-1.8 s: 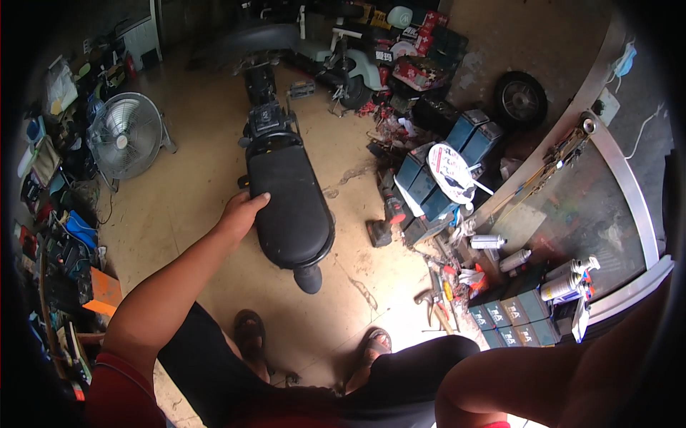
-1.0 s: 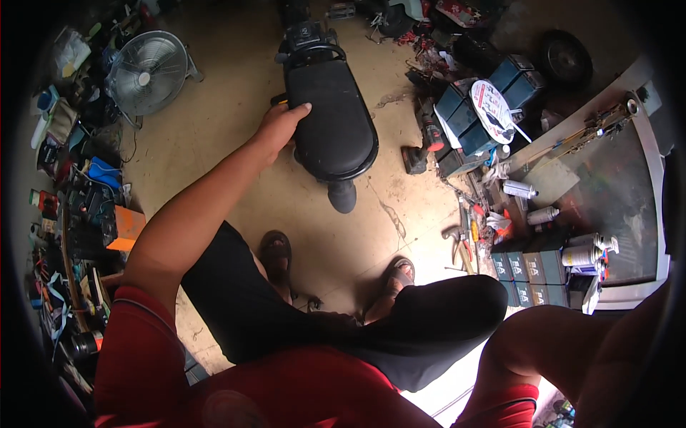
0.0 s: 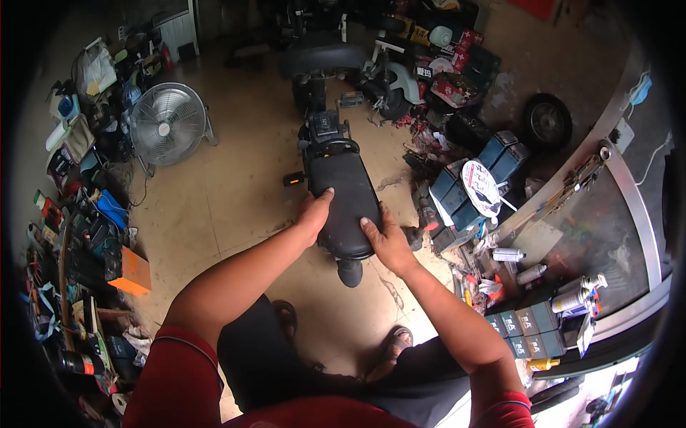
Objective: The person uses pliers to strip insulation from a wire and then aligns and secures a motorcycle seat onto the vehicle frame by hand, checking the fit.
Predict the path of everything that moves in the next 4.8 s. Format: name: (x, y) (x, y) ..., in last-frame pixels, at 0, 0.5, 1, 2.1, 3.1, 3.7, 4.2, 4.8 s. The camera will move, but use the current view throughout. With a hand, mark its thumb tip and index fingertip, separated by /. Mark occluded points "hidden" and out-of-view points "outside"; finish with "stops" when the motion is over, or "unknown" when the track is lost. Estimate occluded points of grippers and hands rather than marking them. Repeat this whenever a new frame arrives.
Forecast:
left hand: (331, 191)/(327, 193) (334, 191)/(318, 197) (343, 193)/(322, 199) (343, 72)/(291, 32) (324, 74)/(328, 49) (340, 180)/(328, 186) (346, 182)/(336, 188) (341, 182)/(334, 187)
right hand: (362, 220)/(383, 203) (376, 208)/(370, 222) (380, 207)/(376, 223) (354, 238)/(385, 199) (345, 266)/(371, 201) (350, 260)/(378, 200) (356, 272)/(381, 204) (351, 271)/(377, 205)

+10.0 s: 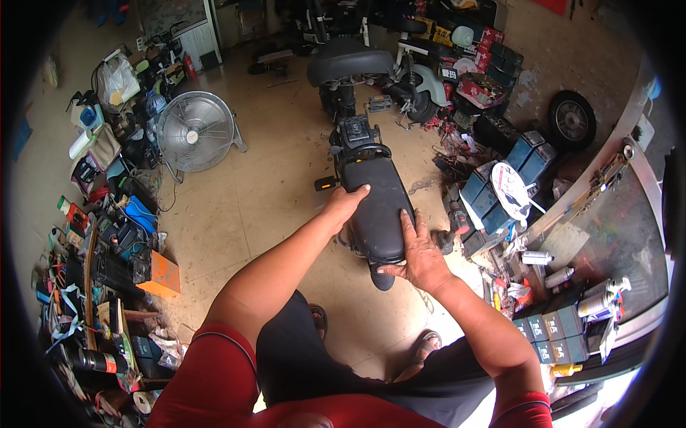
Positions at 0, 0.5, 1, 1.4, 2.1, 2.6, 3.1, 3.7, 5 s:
left hand: (369, 186)/(356, 190) (369, 187)/(353, 194) (368, 187)/(356, 201) (370, 188)/(355, 200) (375, 193)/(366, 204) stops

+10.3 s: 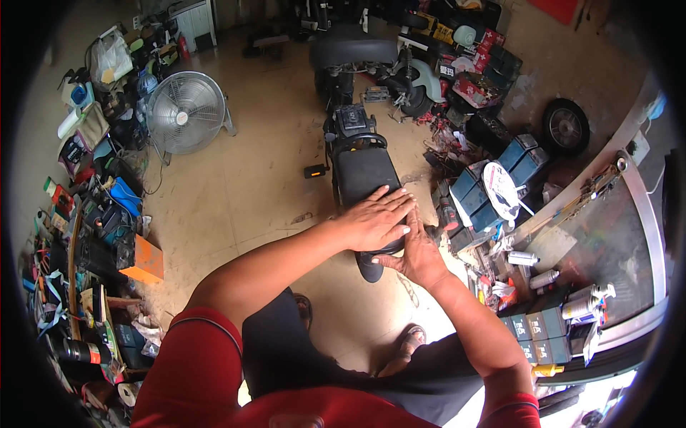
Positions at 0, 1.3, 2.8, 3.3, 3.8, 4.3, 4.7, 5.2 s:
black electric bike with padded rear seat: (364, 163) (366, 160) (367, 161) (368, 165) (364, 164) (373, 163) (379, 165) (380, 167)
left hand: (402, 231)/(411, 199) (393, 198)/(390, 169) (385, 161)/(370, 141) (388, 167)/(376, 144) (389, 209)/(392, 180) (384, 207)/(390, 179) unknown
right hand: (375, 262)/(415, 203) (387, 244)/(403, 213) (386, 245)/(411, 211) (385, 248)/(416, 213) (391, 245)/(413, 212) (413, 226)/(405, 232) (409, 241)/(408, 218) (405, 243)/(401, 217)

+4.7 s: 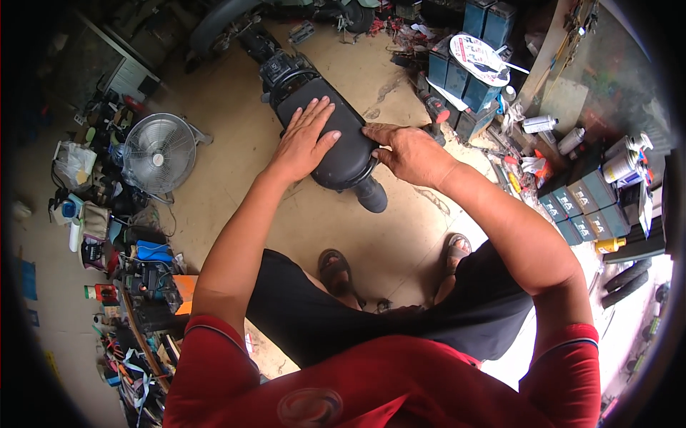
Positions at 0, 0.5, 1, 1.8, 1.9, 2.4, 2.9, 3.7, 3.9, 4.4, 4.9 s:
right hand: (379, 155)/(368, 131) (378, 159)/(361, 134) (380, 159)/(363, 133) (375, 160)/(367, 142) (373, 155)/(365, 141) (380, 158)/(368, 145) (380, 159)/(368, 146) (384, 170)/(370, 145) (382, 171)/(369, 146) (383, 173)/(366, 148) (374, 187)/(365, 138)

